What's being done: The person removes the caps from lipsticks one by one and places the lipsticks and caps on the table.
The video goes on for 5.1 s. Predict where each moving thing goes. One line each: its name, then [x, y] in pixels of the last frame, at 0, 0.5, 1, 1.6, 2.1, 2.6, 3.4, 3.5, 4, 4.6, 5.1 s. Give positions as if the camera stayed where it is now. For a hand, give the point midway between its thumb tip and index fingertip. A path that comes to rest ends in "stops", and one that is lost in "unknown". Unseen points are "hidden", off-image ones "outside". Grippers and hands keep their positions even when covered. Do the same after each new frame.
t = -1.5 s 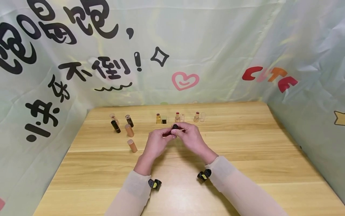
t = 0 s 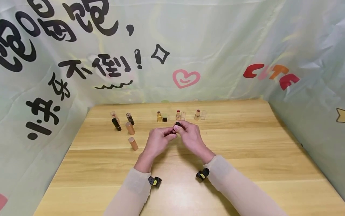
pink lipstick with black base: [174, 131] [174, 131] [174, 132] [175, 132] [159, 124] [158, 125] [159, 126] stops
short black lipstick cap: [177, 125] [178, 125] [179, 126] [179, 125] [174, 122] [168, 125] [166, 127] stops
left hand: [180, 132] [179, 133] [181, 134] [180, 134] [164, 125] [162, 126] [162, 127] [162, 127] [162, 127] [160, 126] [155, 121]
right hand: [177, 128] [178, 128] [177, 129] [177, 127] [174, 122] [169, 126] [167, 127] [167, 127] [167, 127] [167, 128] [166, 120]

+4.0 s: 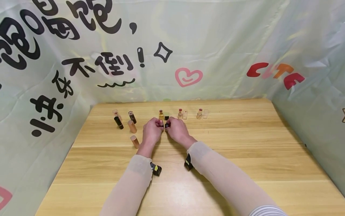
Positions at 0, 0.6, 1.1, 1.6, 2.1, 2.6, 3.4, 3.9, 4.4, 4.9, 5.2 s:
red lipstick with black base: [134, 121] [134, 121] [134, 121] [134, 121] [134, 121] [134, 120] [161, 113] [176, 126] [181, 131] [183, 134] [183, 134]
dark lipstick cap with silver top: [131, 115] [131, 115] [131, 115] [131, 114] [132, 114] [132, 113] [161, 109] [177, 122] [185, 125] [187, 129] [187, 128]
left hand: [164, 126] [162, 124] [157, 119] [132, 109] [132, 111] [134, 115] [164, 109] [181, 124] [186, 132] [189, 135] [190, 134]
right hand: [169, 126] [170, 127] [169, 119] [151, 116] [142, 117] [143, 119] [166, 109] [180, 120] [185, 126] [187, 131] [187, 130]

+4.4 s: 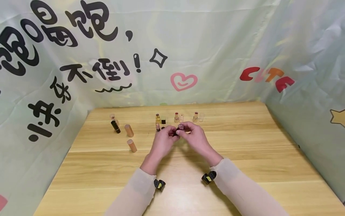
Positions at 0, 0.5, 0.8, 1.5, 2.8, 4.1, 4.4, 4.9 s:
red lipstick with black base: [176, 133] [179, 137] [179, 136] [180, 136] [176, 126] stops
left hand: [182, 134] [185, 137] [186, 136] [186, 137] [181, 130] [181, 128] [178, 129] [175, 127]

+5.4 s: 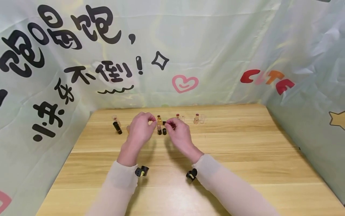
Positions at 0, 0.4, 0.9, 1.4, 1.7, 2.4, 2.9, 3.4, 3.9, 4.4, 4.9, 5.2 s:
orange lipstick with gold and black base: [119, 131] [119, 131] [119, 131] [120, 132] [121, 132] [123, 118] [158, 124] [179, 132] [183, 135] [185, 137] stops
tall black lipstick cap: [116, 125] [116, 125] [116, 125] [116, 124] [117, 125] [123, 114] [160, 119] [181, 125] [187, 129] [190, 130] stops
left hand: [159, 122] [137, 121] [120, 122] [120, 125] [120, 125] [126, 114] [162, 120] [183, 131] [190, 137] [193, 138] stops
right hand: [168, 124] [148, 128] [140, 127] [139, 129] [140, 129] [146, 120] [162, 122] [181, 125] [186, 132] [189, 133] [190, 133] [191, 131]

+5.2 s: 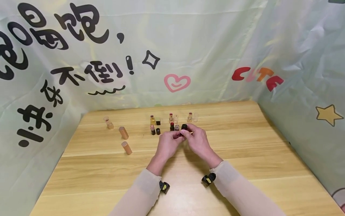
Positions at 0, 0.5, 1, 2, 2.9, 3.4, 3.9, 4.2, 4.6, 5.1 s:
orange lipstick with gold and black base: [181, 135] [184, 133] [184, 135] [186, 134] [188, 128] [192, 127] stops
tall black lipstick cap: [184, 128] [188, 126] [188, 128] [190, 128] [202, 119] [199, 125] stops
left hand: [188, 135] [191, 135] [190, 136] [191, 137] [193, 131] [195, 132] [195, 131] [195, 130] [195, 130] [193, 131]
right hand: [184, 130] [188, 129] [188, 130] [190, 130] [203, 120] [200, 128] stops

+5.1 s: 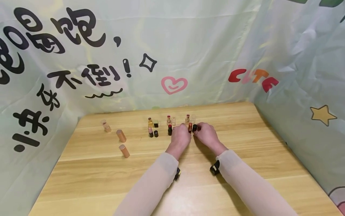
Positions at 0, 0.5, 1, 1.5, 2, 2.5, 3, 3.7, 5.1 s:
tan lipstick tube: [125, 151] [125, 151] [125, 151] [125, 150] [125, 148] [137, 147] [154, 142] [161, 141] [159, 140]
left hand: [191, 133] [185, 139] [161, 140] [134, 141] [128, 149] [142, 152] [158, 147] [163, 147] [164, 146]
right hand: [199, 130] [199, 130] [174, 137] [157, 139] [151, 144] [155, 144] [155, 142] [163, 137] [159, 140]

